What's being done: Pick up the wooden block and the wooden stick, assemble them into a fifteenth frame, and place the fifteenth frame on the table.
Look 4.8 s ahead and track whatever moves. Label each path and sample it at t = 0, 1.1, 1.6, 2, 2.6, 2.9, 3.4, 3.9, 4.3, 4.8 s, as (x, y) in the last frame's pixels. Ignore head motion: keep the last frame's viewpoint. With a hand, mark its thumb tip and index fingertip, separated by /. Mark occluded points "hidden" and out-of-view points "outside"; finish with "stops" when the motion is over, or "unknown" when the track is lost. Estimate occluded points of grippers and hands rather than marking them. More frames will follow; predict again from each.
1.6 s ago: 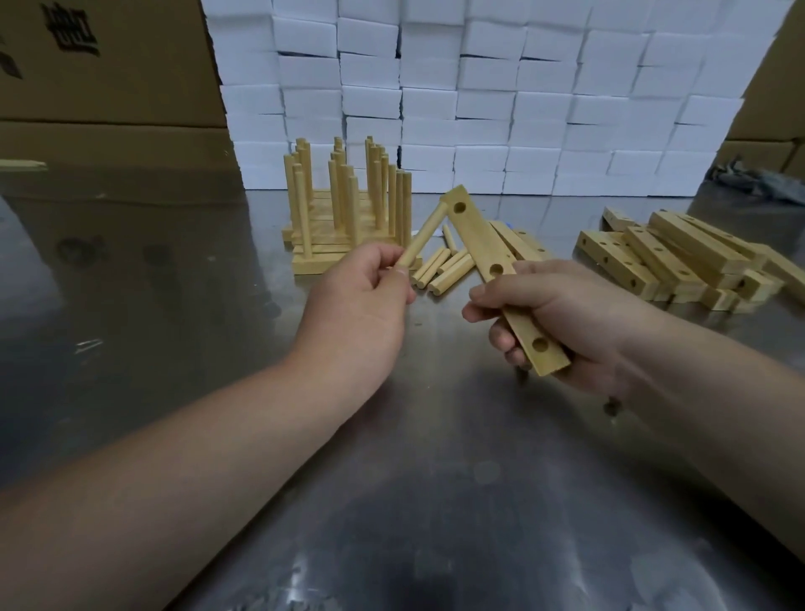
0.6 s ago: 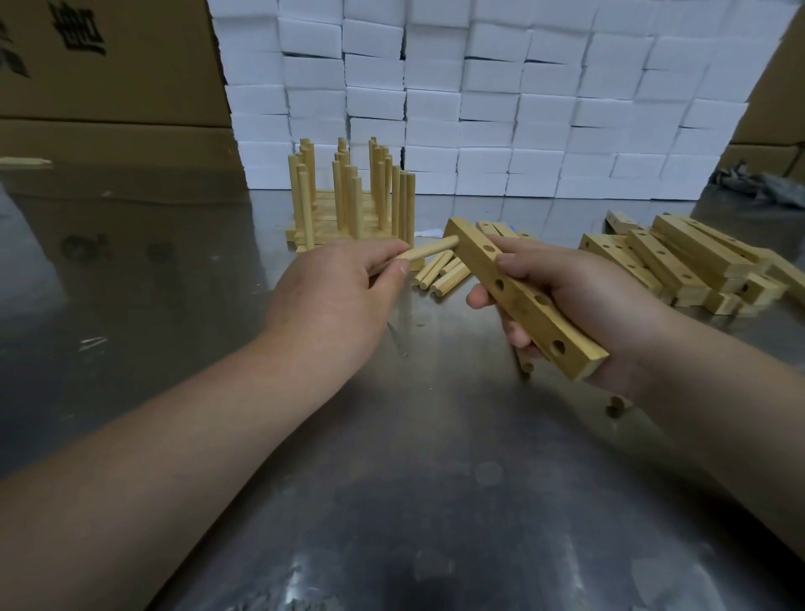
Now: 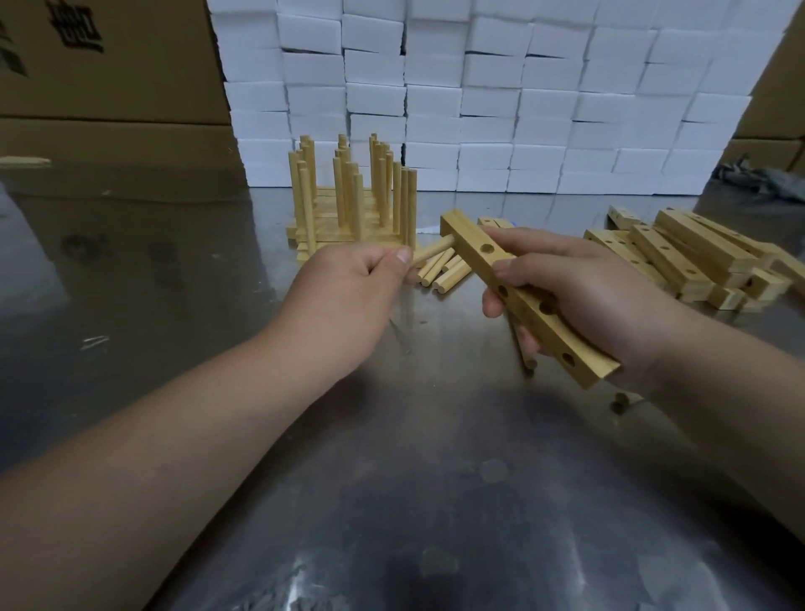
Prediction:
wooden block with holes: (526, 297) (546, 268) (544, 267) (529, 281) (520, 282) (518, 286) (560, 259) (555, 268) (567, 268) (562, 268)
wooden stick: (421, 253) (497, 175) (475, 187) (442, 207) (424, 219) (422, 224) (493, 191) (494, 177) (515, 175) (509, 167)
wooden stick: (522, 344) (483, 319) (469, 280) (475, 283) (462, 287) (463, 291) (495, 248) (498, 226) (515, 210) (512, 203)
wooden stick: hidden hidden hidden hidden hidden hidden (520, 313) (520, 313) (520, 313) (495, 325)
left hand: (403, 240)/(425, 284) (490, 343)/(479, 336) (452, 284)/(455, 285) (453, 279)/(466, 282) (468, 287)/(469, 291) (466, 286)/(472, 304) (431, 252)/(425, 258) (488, 349)/(497, 300) (505, 373)/(521, 317) (488, 348)/(483, 330)
right hand: (483, 259)/(463, 238) (545, 230)/(515, 232) (544, 227)/(525, 219) (516, 244)/(494, 229) (508, 245)/(469, 220) (504, 247)/(475, 228) (563, 221)/(534, 223) (559, 228)/(530, 250) (566, 238)/(529, 241) (555, 230)/(519, 238)

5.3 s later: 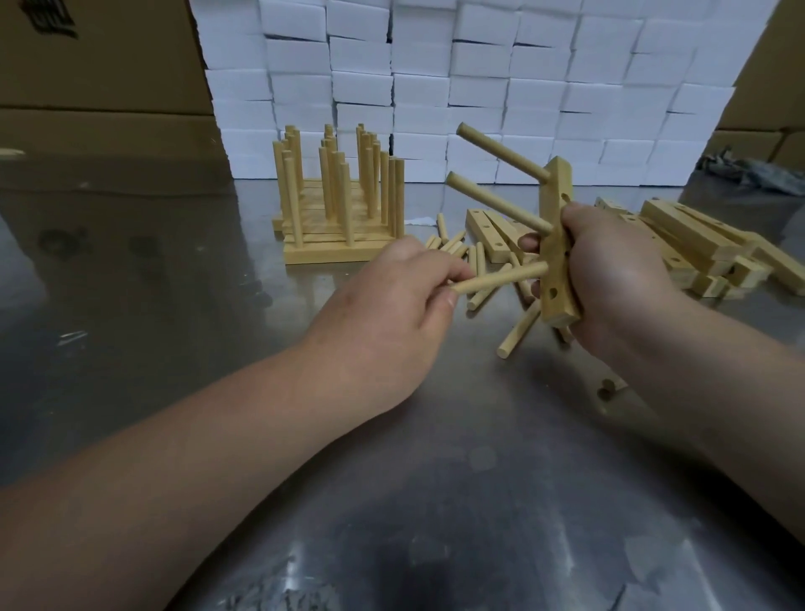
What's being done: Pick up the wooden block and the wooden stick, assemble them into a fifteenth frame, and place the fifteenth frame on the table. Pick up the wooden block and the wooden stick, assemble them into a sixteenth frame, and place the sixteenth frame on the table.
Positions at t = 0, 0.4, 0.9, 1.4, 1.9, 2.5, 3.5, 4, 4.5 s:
wooden block with holes: (557, 243) (559, 238) (549, 236) (543, 228) (545, 223) (518, 229) (337, 240) (357, 262) (352, 259)
wooden stick: (503, 152) (500, 151) (476, 151) (464, 140) (463, 135) (490, 130) (377, 179) (403, 211) (400, 211)
wooden stick: (499, 204) (496, 206) (478, 216) (471, 218) (468, 220) (458, 182) (313, 187) (347, 212) (344, 211)
wooden stick: (497, 278) (506, 303) (491, 306) (486, 310) (491, 313) (440, 257) (244, 184) (293, 206) (288, 204)
left hand: (457, 282)/(486, 270) (463, 304)/(500, 291) (491, 310)/(499, 319) (489, 305)/(498, 329) (487, 290)/(492, 321) (403, 208)/(412, 237) (278, 245)/(271, 248) (315, 262)/(291, 251) (305, 250)/(290, 247)
right hand: (561, 209)/(530, 213) (568, 201)/(535, 203) (555, 195)/(525, 208) (550, 186)/(513, 190) (555, 181)/(518, 169) (516, 199)/(506, 213) (477, 240)/(472, 243) stops

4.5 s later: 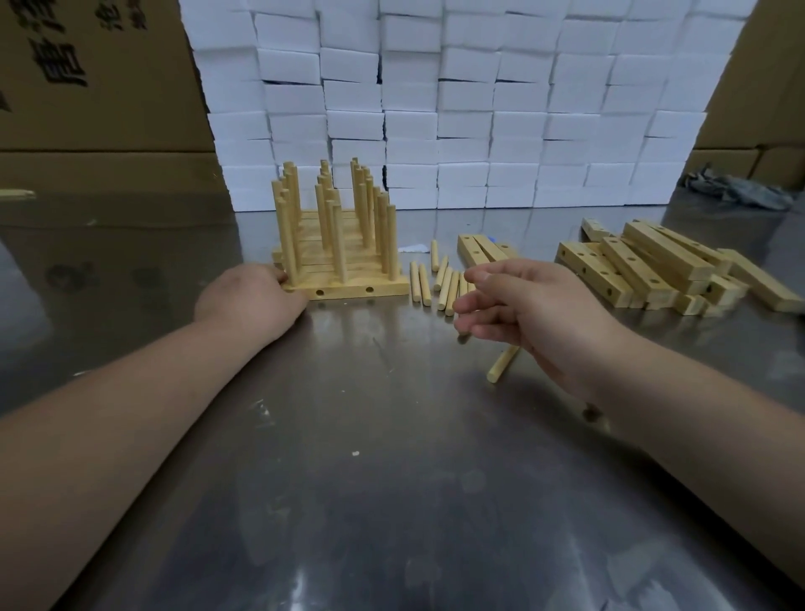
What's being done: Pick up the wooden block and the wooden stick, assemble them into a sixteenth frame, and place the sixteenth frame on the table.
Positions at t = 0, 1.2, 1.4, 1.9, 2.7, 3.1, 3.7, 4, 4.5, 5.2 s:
wooden block with holes: (348, 290) (320, 285) stops
wooden stick: (392, 243) (376, 235) stops
wooden block with holes: (636, 270) (630, 259) (631, 259) (628, 217) (380, 292) (386, 291) (403, 307) (388, 334) (380, 350) (375, 348)
wooden stick: (507, 359) (507, 359) (507, 359) (507, 359) (485, 343) (486, 264) (481, 254) (466, 273) (464, 286) (459, 285)
left hand: (304, 282)/(289, 279) (371, 300)/(365, 308) (435, 318)/(430, 332) (416, 295)/(424, 322) (378, 272)/(400, 286) (373, 272)/(405, 279) (413, 282)/(429, 239) (408, 299)/(424, 266) (409, 279)/(422, 238) (415, 279)/(426, 233)
right hand: (466, 270)/(456, 272) (579, 276)/(592, 275) (597, 275)/(599, 257) (634, 216)/(631, 178) (499, 335)/(463, 333) (485, 277)/(493, 279) (489, 248)/(472, 248) (475, 263)/(463, 273) (456, 291)/(440, 281) (456, 272)/(458, 307)

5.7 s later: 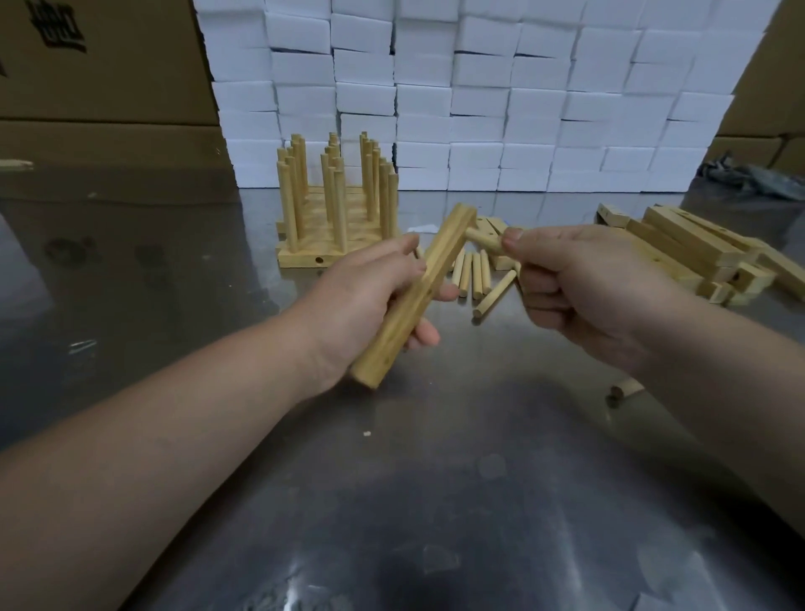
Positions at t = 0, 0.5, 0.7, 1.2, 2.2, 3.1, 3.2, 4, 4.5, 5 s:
wooden block with holes: (414, 295) (396, 273) (395, 274) (383, 271) (406, 262) (371, 270) (371, 269) (372, 267) (386, 267) (390, 264)
wooden stick: (496, 244) (473, 201) (471, 200) (448, 195) (491, 220) (418, 186) (419, 187) (428, 192) (450, 198) (459, 194)
wooden stick: (562, 313) (562, 313) (528, 284) (472, 245) (451, 279) (422, 229) (423, 230) (427, 240) (443, 253) (448, 254)
wooden stick: (494, 294) (494, 294) (494, 294) (494, 294) (494, 294) (495, 310) (495, 309) (419, 311) (437, 318) (426, 322)
left hand: (421, 262)/(434, 229) (406, 252)/(423, 263) (402, 252)/(421, 263) (376, 243)/(401, 249) (415, 244)/(441, 233) (373, 246)/(387, 252) (373, 246)/(387, 252) (361, 245)/(385, 254) (377, 246)/(400, 258) (380, 243)/(404, 253)
right hand: (494, 233)/(503, 262) (520, 273)/(521, 258) (540, 285)/(537, 285) (503, 220)/(506, 264) (462, 258)/(452, 296) (476, 299)/(471, 287) (465, 301)/(484, 304) (438, 303)/(417, 317) (415, 321)/(416, 338) (412, 303)/(437, 346)

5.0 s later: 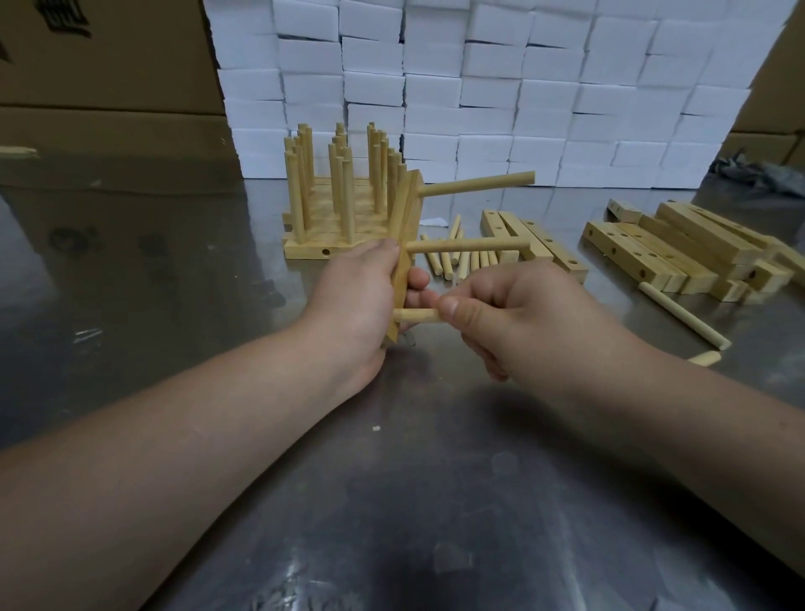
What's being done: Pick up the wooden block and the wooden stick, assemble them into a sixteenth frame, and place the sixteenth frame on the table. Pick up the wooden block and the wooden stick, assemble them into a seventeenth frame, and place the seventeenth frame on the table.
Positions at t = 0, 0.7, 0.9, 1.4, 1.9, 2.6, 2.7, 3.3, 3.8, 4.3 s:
wooden block with holes: (400, 256) (411, 264) (430, 282) (454, 245) (389, 258) (346, 257) (347, 257) (378, 258) (373, 257) (357, 254)
wooden stick: (475, 184) (490, 160) (534, 183) (535, 175) (466, 214) (394, 209) (396, 209) (425, 210) (421, 210) (397, 207)
wooden stick: (467, 244) (442, 189) (455, 206) (457, 176) (405, 200) (340, 210) (342, 210) (370, 214) (366, 210) (341, 205)
wooden stick: (440, 315) (375, 223) (353, 227) (380, 175) (336, 187) (282, 210) (286, 210) (310, 202) (308, 202) (284, 201)
wooden block with holes: (556, 251) (556, 251) (556, 251) (556, 251) (556, 251) (556, 251) (556, 251) (556, 251) (571, 248) (574, 248)
left hand: (391, 235)/(415, 245) (407, 253)/(450, 269) (432, 267)/(467, 304) (386, 230)/(392, 230) (332, 246)/(331, 233) (297, 255)/(276, 253) (304, 253)/(278, 254) (363, 250)/(328, 262) (345, 248)/(329, 247) (359, 251)/(338, 265)
right hand: (424, 296)/(448, 340) (499, 257)/(491, 216) (477, 275)/(476, 226) (506, 246)/(496, 247) (501, 252)/(505, 229) (493, 267)/(481, 258) (494, 266)/(480, 260) (573, 247)/(576, 232) (567, 263)/(578, 258) (573, 273)/(577, 253)

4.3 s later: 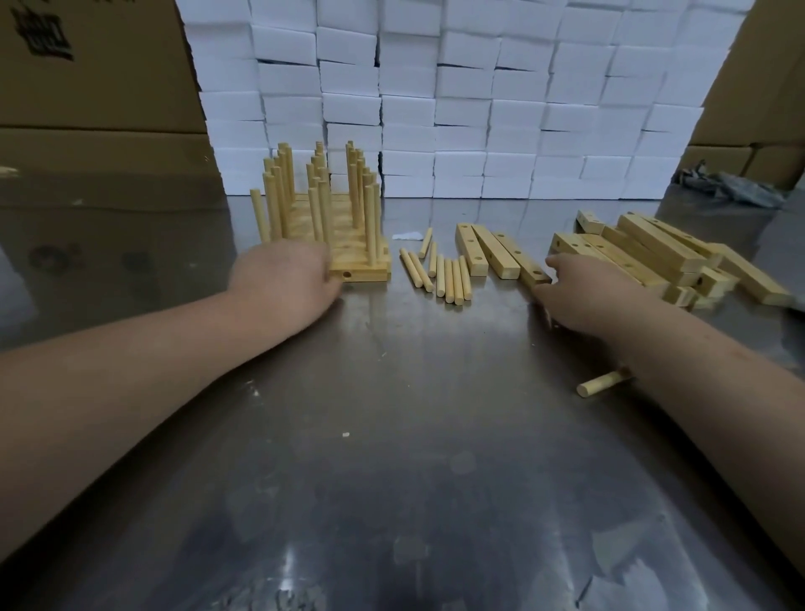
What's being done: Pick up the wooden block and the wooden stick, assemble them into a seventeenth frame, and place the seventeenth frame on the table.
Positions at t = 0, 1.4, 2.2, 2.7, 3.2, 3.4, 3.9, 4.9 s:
wooden block with holes: (330, 271) (346, 275) stops
wooden block with holes: (525, 263) (555, 246) (424, 272) (415, 294) (415, 297) (409, 298) (394, 303) (483, 240)
wooden stick: (410, 267) (400, 255) (356, 251) (361, 256) (367, 261) (369, 264) (371, 260) (475, 160)
left hand: (335, 266)/(316, 280) (371, 271)/(391, 283) (333, 242)/(353, 255) (347, 247)/(361, 248) (360, 259)/(375, 255) (364, 260)/(379, 261) (364, 253)/(376, 244) (388, 269)/(382, 240)
right hand: (538, 283)/(543, 264) (553, 257)/(567, 282) (465, 253)/(452, 278) (446, 280)/(430, 277) (433, 291)/(421, 269) (433, 289)/(421, 266) (447, 294)/(428, 273) (520, 215)/(513, 221)

